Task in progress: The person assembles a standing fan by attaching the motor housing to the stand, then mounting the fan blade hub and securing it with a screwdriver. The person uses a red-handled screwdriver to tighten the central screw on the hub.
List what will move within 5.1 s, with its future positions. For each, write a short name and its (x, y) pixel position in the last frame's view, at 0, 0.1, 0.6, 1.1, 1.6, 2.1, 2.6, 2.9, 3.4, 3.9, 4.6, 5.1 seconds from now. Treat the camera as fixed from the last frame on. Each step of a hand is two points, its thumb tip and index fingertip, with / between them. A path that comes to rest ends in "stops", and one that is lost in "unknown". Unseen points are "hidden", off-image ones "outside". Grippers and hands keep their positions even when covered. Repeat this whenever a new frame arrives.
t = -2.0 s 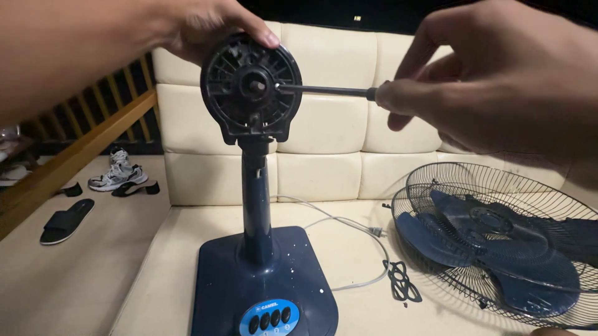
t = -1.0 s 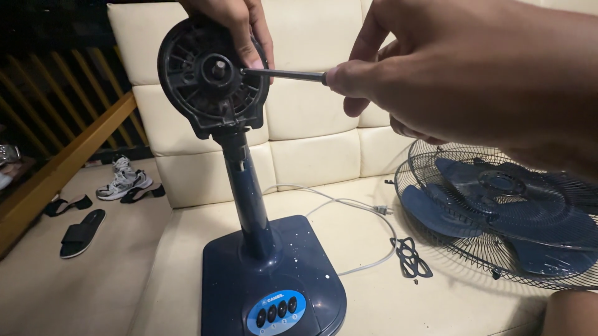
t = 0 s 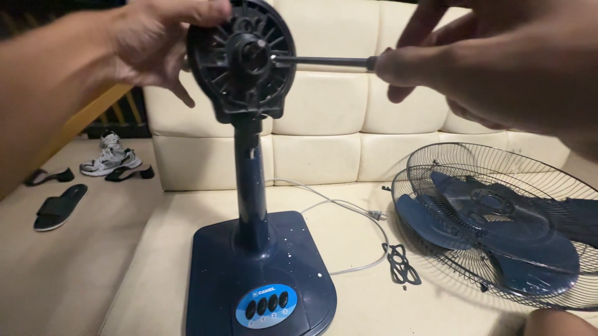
red-handled screwdriver: (372, 63) (374, 67) (370, 78) (361, 91) (359, 74) (363, 54) (344, 26) (352, 19) (368, 52) (364, 53) (357, 65) (385, 34)
round black motor housing cover: (244, 58) (246, 61) (245, 56) (246, 56) (249, 53) (247, 50) (247, 48) (254, 53) (251, 55) (258, 52) stops
small silver screw: (273, 58) (274, 60) (268, 51) (271, 56) (274, 50) (270, 50) (266, 45) (270, 46) (269, 50) (270, 46) (272, 50) (274, 53)
left hand: (221, 22)/(233, 50) (232, 59)/(228, 60) (218, 67)/(214, 53) (219, 73)/(184, 62) (223, 58)/(207, 33) (244, 82)/(230, 17) (245, 79)/outside (247, 86)/outside (245, 87)/outside (279, 81)/outside (276, 79)/outside (278, 78)/outside
right hand: (380, 69)/(400, 73) (379, 67)/(400, 69) (381, 76)/(350, 111) (384, 73)/(375, 118) (383, 48)/(377, 74) (386, 59)/(407, 71) (367, 17)/(385, 28) (362, 31)/(393, 20) (406, 29)/(385, 57) (378, 41)/(381, 65) (380, 77)/(403, 79) (345, 65)/(362, 88)

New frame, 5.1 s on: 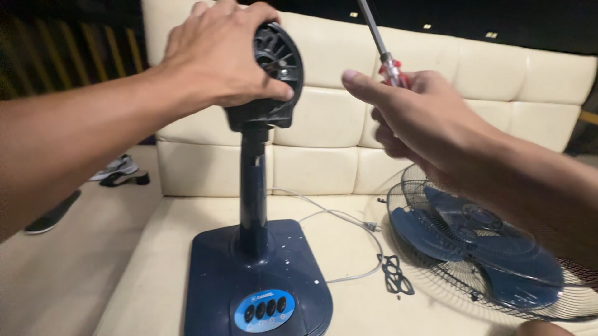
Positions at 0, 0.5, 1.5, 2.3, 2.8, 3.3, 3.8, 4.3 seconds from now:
red-handled screwdriver: (389, 63) (314, 89) (314, 95) (308, 95) (318, 105) (316, 100) (320, 86) (349, 83)
round black motor housing cover: (270, 73) (268, 86) (266, 108) (256, 102) (270, 98) (269, 101) (271, 90) (277, 84)
left hand: (286, 97)/(271, 17) (280, 98)/(253, 86) (271, 105)/(253, 110) (273, 98)/(252, 103) (255, 122)/(249, 101) (280, 106)/(266, 102) (283, 98)/(252, 96) (291, 101)/(256, 88)
right hand: (352, 89)/(365, 109) (310, 72)/(281, 62) (314, 85)/(289, 89) (292, 92)/(282, 88) (303, 93)/(283, 97) (299, 91)/(278, 90) (293, 99)/(282, 85) (302, 89)/(315, 88)

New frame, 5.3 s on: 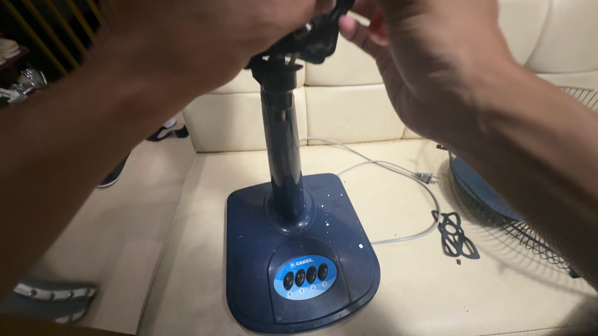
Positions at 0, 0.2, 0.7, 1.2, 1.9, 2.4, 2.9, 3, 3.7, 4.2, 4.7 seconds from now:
red-handled screwdriver: (377, 30) (381, 18) outside outside outside outside outside outside outside outside outside
round black motor housing cover: (304, 33) (298, 26) (284, 10) outside outside outside outside outside outside outside outside

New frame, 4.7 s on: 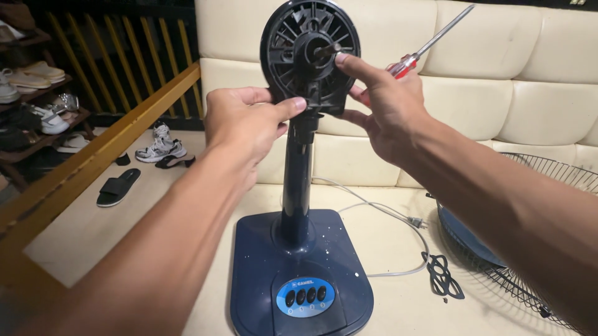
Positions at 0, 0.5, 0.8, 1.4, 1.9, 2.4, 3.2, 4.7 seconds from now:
red-handled screwdriver: (406, 64) (400, 67) (393, 65) (399, 67) (401, 72) (395, 78) (443, 91) (430, 85)
left hand: (300, 102)/(279, 100) (303, 108)/(263, 36) (308, 107)/(277, 41) (298, 65)/(291, 24) (326, 88)/(309, 1) (321, 86)/outside stops
right hand: (341, 60)/(363, 66) (336, 62)/(352, 70) (338, 59)/(344, 74) (340, 59)/(351, 71) (343, 60)/(347, 74) (342, 73)/(348, 82) (447, 87)/(465, 140) (427, 65)/(436, 122)

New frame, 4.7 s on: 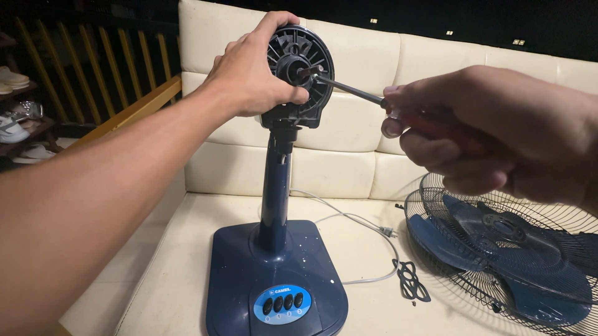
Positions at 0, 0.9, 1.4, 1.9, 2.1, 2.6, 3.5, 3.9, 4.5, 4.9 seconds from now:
red-handled screwdriver: (392, 105) (402, 53) (396, 76) (393, 79) (404, 92) (410, 85) (394, 92) (399, 91) (381, 65) (386, 62)
right hand: (390, 90)/(398, 135) (432, 20)/(407, 46) (402, 69)/(409, 96) (405, 54)/(389, 96) (401, 107)/(429, 115) (425, 65)/(418, 88) (405, 101)/(439, 113) (414, 66)/(409, 95) (396, 71)/(460, 87) (399, 57)/(426, 74)

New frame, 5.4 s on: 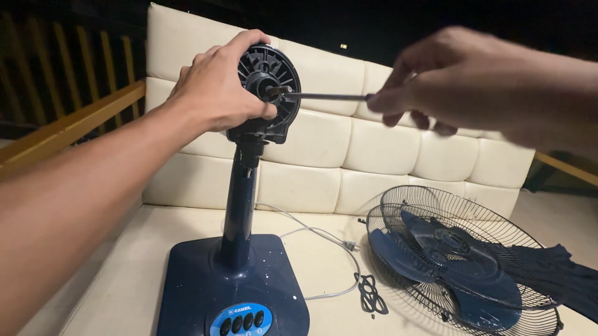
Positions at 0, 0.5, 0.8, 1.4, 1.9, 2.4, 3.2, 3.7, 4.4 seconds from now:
red-handled screwdriver: (370, 98) (365, 106) (361, 97) (359, 95) (361, 103) (363, 90) (361, 94) (358, 93) (348, 90)
right hand: (379, 99)/(397, 109) (368, 95)/(377, 128) (376, 102)/(406, 126) (373, 97)/(399, 117) (374, 94)/(370, 112) (373, 70)/(368, 100) (367, 66)/(364, 102) (369, 75)/(373, 104) (371, 92)/(381, 105)

